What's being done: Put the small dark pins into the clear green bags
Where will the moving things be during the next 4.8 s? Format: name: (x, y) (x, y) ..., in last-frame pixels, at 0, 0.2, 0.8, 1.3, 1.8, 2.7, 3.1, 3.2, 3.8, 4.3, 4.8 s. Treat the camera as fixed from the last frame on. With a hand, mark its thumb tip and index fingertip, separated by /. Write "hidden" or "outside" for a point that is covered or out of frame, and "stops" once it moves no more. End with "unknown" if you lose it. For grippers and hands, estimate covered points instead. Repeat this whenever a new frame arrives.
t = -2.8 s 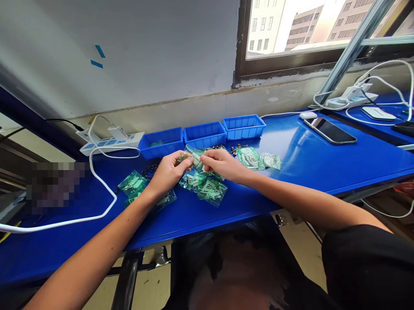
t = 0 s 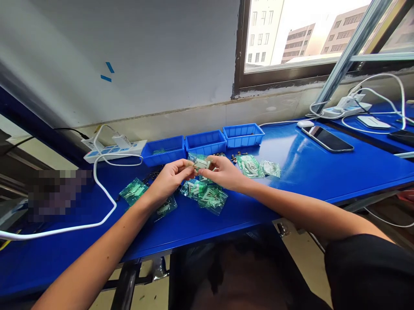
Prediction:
clear green bag of parts: (199, 163) (200, 164) (199, 174) (187, 168) (185, 164) (48, 132) (141, 144) (148, 154) stops
left hand: (200, 168)/(197, 170) (201, 167)/(197, 168) (198, 171)/(196, 173) (189, 164)/(186, 168) (191, 164)/(188, 161) (76, 137)/(73, 134) (146, 146)/(145, 135) (157, 151)/(156, 140) (190, 171)/(195, 166) (188, 175)/(192, 171) (188, 175)/(192, 173)
right hand: (198, 171)/(205, 174) (202, 169)/(203, 170) (208, 173)/(196, 172) (205, 171)/(207, 174) (198, 173)/(203, 168) (200, 174)/(201, 177) (198, 179)/(199, 181) (199, 179)/(198, 182) (201, 198)/(197, 191) stops

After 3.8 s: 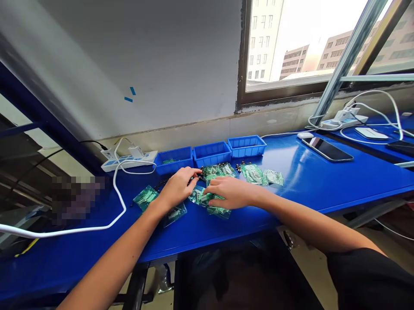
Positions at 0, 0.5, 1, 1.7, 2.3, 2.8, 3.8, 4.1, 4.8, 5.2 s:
left hand: (198, 178)/(203, 174) (197, 182)/(199, 179) (197, 182)/(199, 181) (205, 183)/(209, 183) (205, 182)/(204, 180) (203, 181)/(204, 180) (208, 185)/(208, 183) stops
right hand: (209, 204)/(205, 198) (209, 204)/(205, 198) (209, 204)/(204, 197) (211, 182)/(207, 183) (209, 182)/(207, 181) (209, 182)/(207, 182) (210, 183)/(208, 184) stops

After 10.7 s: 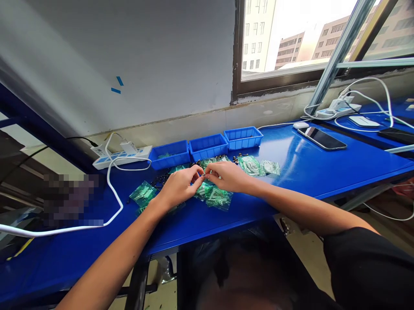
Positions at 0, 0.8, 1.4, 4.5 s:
small metal pin: (204, 175) (205, 174) (205, 174) (237, 134)
right hand: (207, 176)/(206, 176) (209, 175)/(206, 174) (208, 176)/(205, 175) (241, 135)/(239, 135)

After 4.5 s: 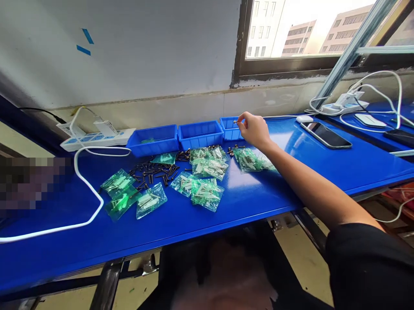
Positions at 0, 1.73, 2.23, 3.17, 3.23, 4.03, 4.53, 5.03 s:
small dark pin: hidden hidden hidden (228, 146) (226, 146) (199, 159) (199, 162) (202, 159)
right hand: (240, 123)/(237, 123) (224, 142)/(220, 144) (225, 141)/(222, 143) (233, 148)/(226, 152) (229, 147)/(223, 151) (202, 159)/(197, 159) (201, 162)/(197, 162) (202, 155)/(212, 168)

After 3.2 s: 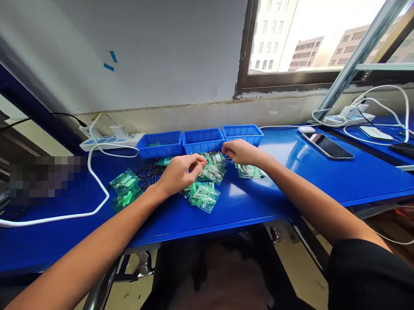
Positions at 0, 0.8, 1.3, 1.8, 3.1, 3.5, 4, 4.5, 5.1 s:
small dark pin: (225, 153) (198, 164) (197, 166) (201, 163) (200, 163) (201, 162) (200, 160) (202, 161) (203, 163)
left hand: (203, 167)/(205, 168) (205, 169)/(198, 177) (205, 177)/(201, 183) (205, 168)/(201, 175) (207, 167)/(197, 174) (204, 168)/(201, 173) (200, 163)/(196, 174) (202, 165)/(203, 168) (204, 167)/(201, 176)
right hand: (227, 153)/(222, 157) (201, 164)/(196, 163) (199, 167)/(195, 166) (200, 160)/(209, 172) (200, 157)/(208, 169) (201, 159)/(207, 170) (203, 163)/(197, 159) (205, 162)/(201, 161) (205, 164)/(200, 163)

